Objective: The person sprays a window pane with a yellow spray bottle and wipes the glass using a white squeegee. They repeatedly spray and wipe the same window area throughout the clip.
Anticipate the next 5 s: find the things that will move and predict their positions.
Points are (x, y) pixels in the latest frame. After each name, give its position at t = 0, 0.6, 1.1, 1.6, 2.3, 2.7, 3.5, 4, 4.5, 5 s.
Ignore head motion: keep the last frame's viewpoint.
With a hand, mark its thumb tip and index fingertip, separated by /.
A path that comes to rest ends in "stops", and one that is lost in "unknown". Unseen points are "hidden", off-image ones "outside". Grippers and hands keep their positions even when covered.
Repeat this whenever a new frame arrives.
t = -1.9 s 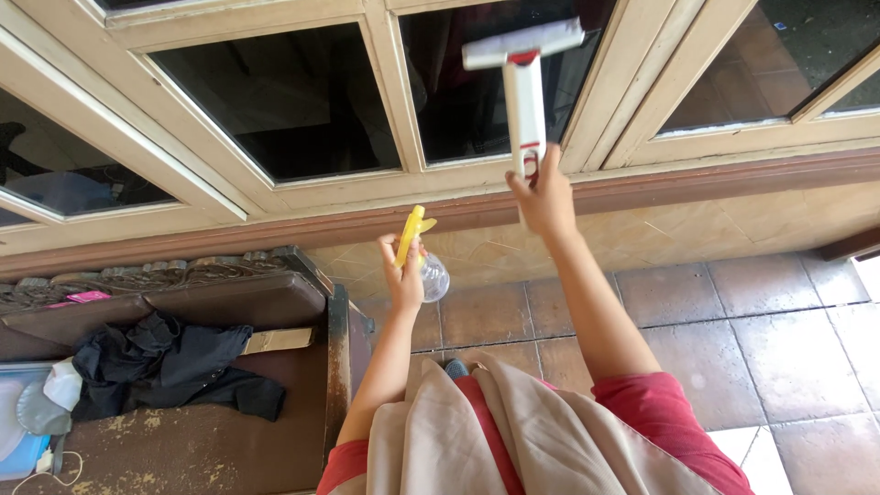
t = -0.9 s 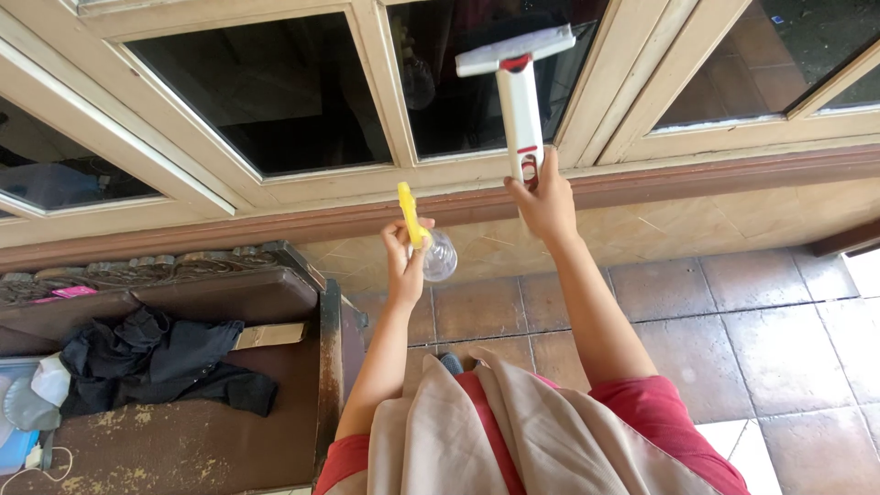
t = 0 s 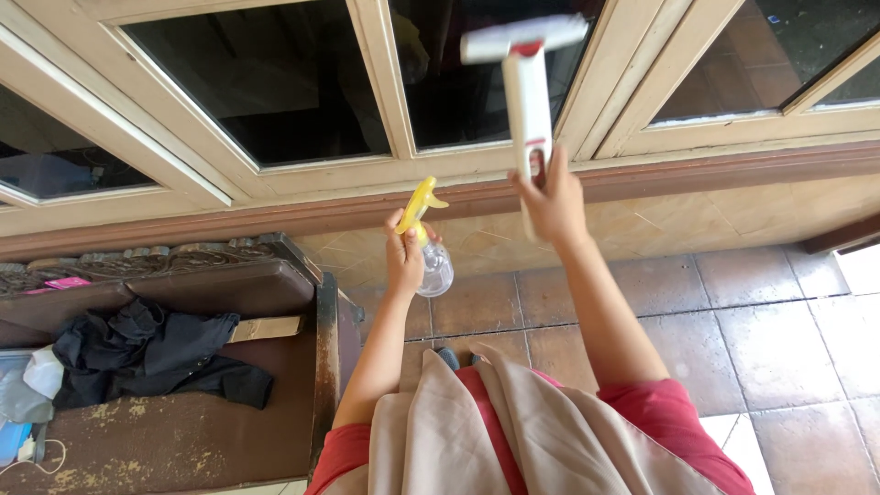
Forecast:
white and red squeegee: (528, 96) (516, 173) (526, 98) (511, 171) (531, 119) (519, 162) (476, 163) (477, 47) (460, 93) (449, 154)
clear spray bottle with yellow trigger: (425, 242) (426, 248) (428, 250) (425, 246) (428, 258) (431, 262) (401, 273) (369, 275) (342, 280) (320, 284)
left hand: (409, 227)/(409, 208) (440, 229)/(415, 199) (443, 226)/(436, 240) (432, 215)/(429, 229) (436, 224)/(434, 232) (436, 232)/(437, 236) (411, 243)/(411, 243) (379, 255)/(382, 238) (356, 256)/(362, 247) (337, 258)/(339, 263)
right hand: (511, 173)/(536, 160) (509, 226)/(532, 220) (507, 171)/(531, 161) (500, 227)/(522, 220) (520, 180)/(544, 156) (514, 211)/(537, 199) (469, 213)/(494, 194) (471, 119)/(502, 83) (445, 141)/(473, 136) (433, 210)/(468, 190)

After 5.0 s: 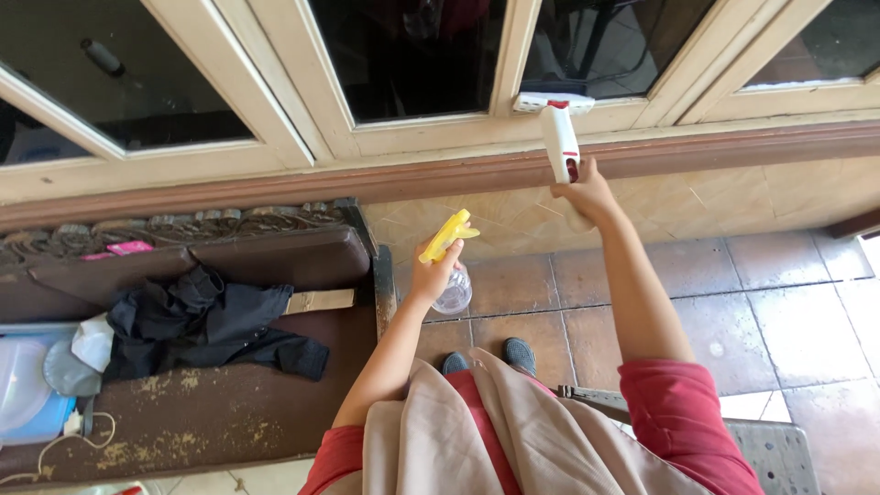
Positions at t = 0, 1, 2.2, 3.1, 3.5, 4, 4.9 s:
white and red squeegee: (560, 133) (572, 100) (656, 16) (606, 101) (602, 125) (658, 7) (613, 123)
clear spray bottle with yellow trigger: (448, 264) (513, 236) (515, 243) (526, 246) (519, 246) stops
left hand: (467, 238)/(466, 243) (526, 207)/(525, 211) (523, 219)/(523, 203) (538, 215)/(538, 222) (533, 218)/(531, 221) (528, 221)/(528, 206) (524, 220)/(524, 210)
right hand: (542, 190)/(573, 170) (561, 170)/(583, 142) (631, 96)/(656, 60) (593, 161)/(614, 146) (587, 174)/(608, 166) (629, 82)/(659, 61) (604, 171)/(615, 170)

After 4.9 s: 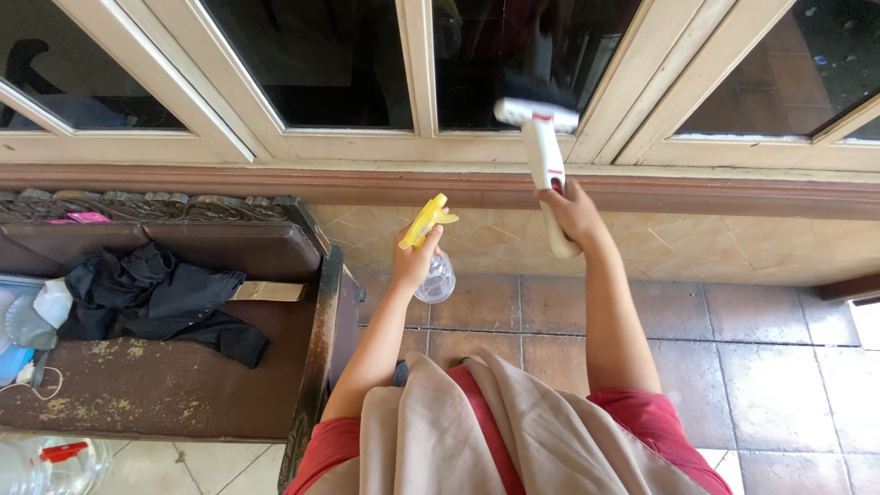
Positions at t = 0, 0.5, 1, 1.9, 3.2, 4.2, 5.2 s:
white and red squeegee: (543, 150) (524, 95) (523, 133) (516, 167) (565, 109) (549, 155) (544, 150)
left hand: (441, 228)/(445, 219) (444, 227)/(443, 235) (444, 223)/(442, 234) (446, 228)/(448, 225) (456, 230)/(453, 236) (456, 236)/(460, 234) (451, 228)/(451, 236)
right hand: (527, 194)/(544, 195) (499, 158)/(535, 139) (508, 181)/(530, 178) (499, 209)/(524, 206) (544, 156)/(565, 163) (530, 193)/(553, 200) (525, 183)/(548, 191)

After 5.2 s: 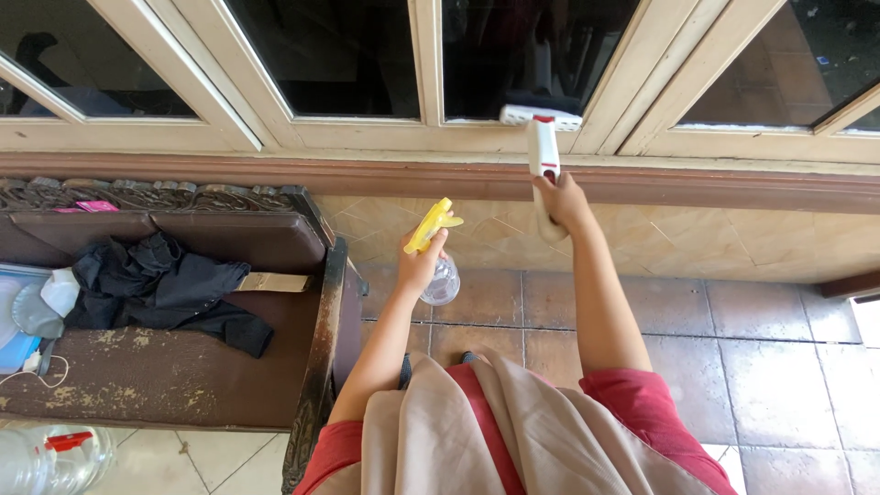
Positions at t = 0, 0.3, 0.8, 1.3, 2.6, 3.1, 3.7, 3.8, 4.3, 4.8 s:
white and red squeegee: (543, 146) (560, 29) (530, 157) (567, 164) (559, 87) (566, 78) (548, 118) (541, 138) (602, 55) (552, 135)
clear spray bottle with yellow trigger: (435, 253) (434, 247) (433, 207) (445, 188) (425, 232) (421, 237) stops
left hand: (450, 225)/(449, 232) (445, 228)/(443, 215) (449, 184)/(445, 168) (463, 162)/(457, 143) (440, 223)/(431, 189) (434, 227)/(430, 198) stops
right hand: (524, 179)/(548, 187) (535, 87)/(562, 81) (511, 197)/(530, 199) (543, 212)/(566, 206) (545, 163)/(574, 105) (547, 149)/(586, 88) (532, 173)/(560, 135) (522, 188)/(549, 151) (575, 100)/(625, 32) (538, 186)/(563, 145)

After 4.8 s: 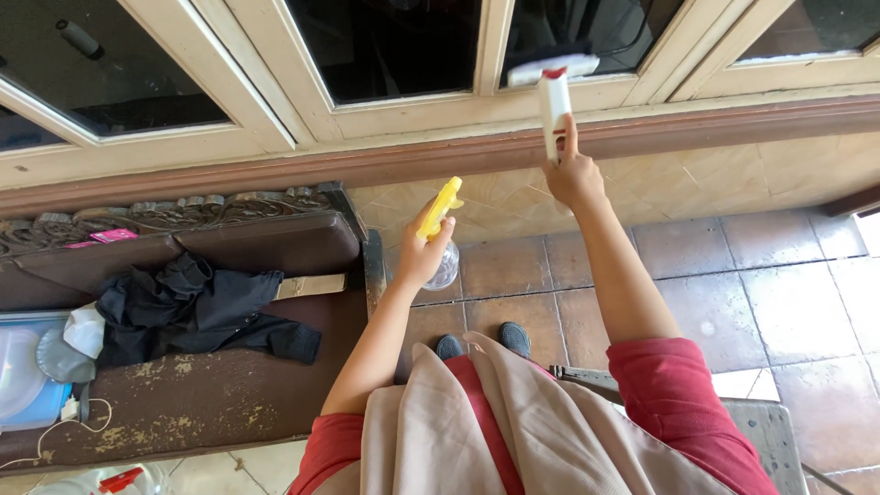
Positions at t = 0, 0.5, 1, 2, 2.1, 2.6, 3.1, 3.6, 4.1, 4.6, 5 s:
white and red squeegee: (555, 106) (644, 6) (563, 113) (553, 114) (554, 117) (559, 20) (542, 115) (587, 8) (565, 127) (608, 25) (643, 22)
clear spray bottle with yellow trigger: (440, 237) (455, 236) (457, 233) (469, 233) (467, 233) (463, 216) (464, 210) (452, 212) (451, 208) (466, 210) (463, 212)
left hand: (453, 222)/(445, 193) (466, 223)/(463, 195) (469, 217)/(460, 189) (480, 217)/(469, 190) (479, 216)/(467, 189) (469, 223)/(450, 170) (468, 207)/(453, 191) (462, 203)/(453, 195) (461, 201)/(453, 182) (469, 199)/(459, 164) (467, 199)/(458, 165)
right hand: (547, 160)/(568, 114) (631, 73)/outside (550, 163)/(575, 156) (543, 166)/(568, 160) (545, 165)/(571, 163) (534, 114)/(585, 45) (533, 186)/(553, 174) (559, 103)/(602, 49) (550, 190)/(568, 184) (575, 104)/(612, 72) (601, 108)/(632, 89)

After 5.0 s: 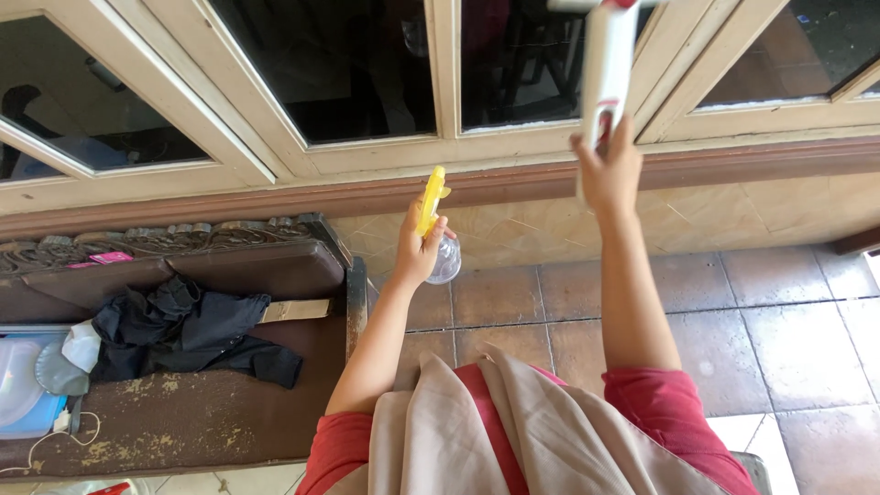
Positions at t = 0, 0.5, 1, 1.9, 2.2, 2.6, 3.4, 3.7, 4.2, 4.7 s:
white and red squeegee: (606, 58) (557, 130) (579, 34) (532, 138) (546, 42) (506, 156) (520, 99) (512, 145) (510, 163) (560, 46)
clear spray bottle with yellow trigger: (437, 231) (440, 233) (439, 237) (435, 241) (428, 243) (428, 244) (431, 247) stops
right hand: (569, 136)/(600, 119) (543, 191)/(566, 171) (558, 114)/(592, 73) (522, 188)/(547, 184) (530, 114)/(557, 105) (498, 210)/(522, 198) (505, 169)/(537, 149) (503, 200)/(529, 191) (507, 207)/(535, 201) (544, 113)/(576, 105)

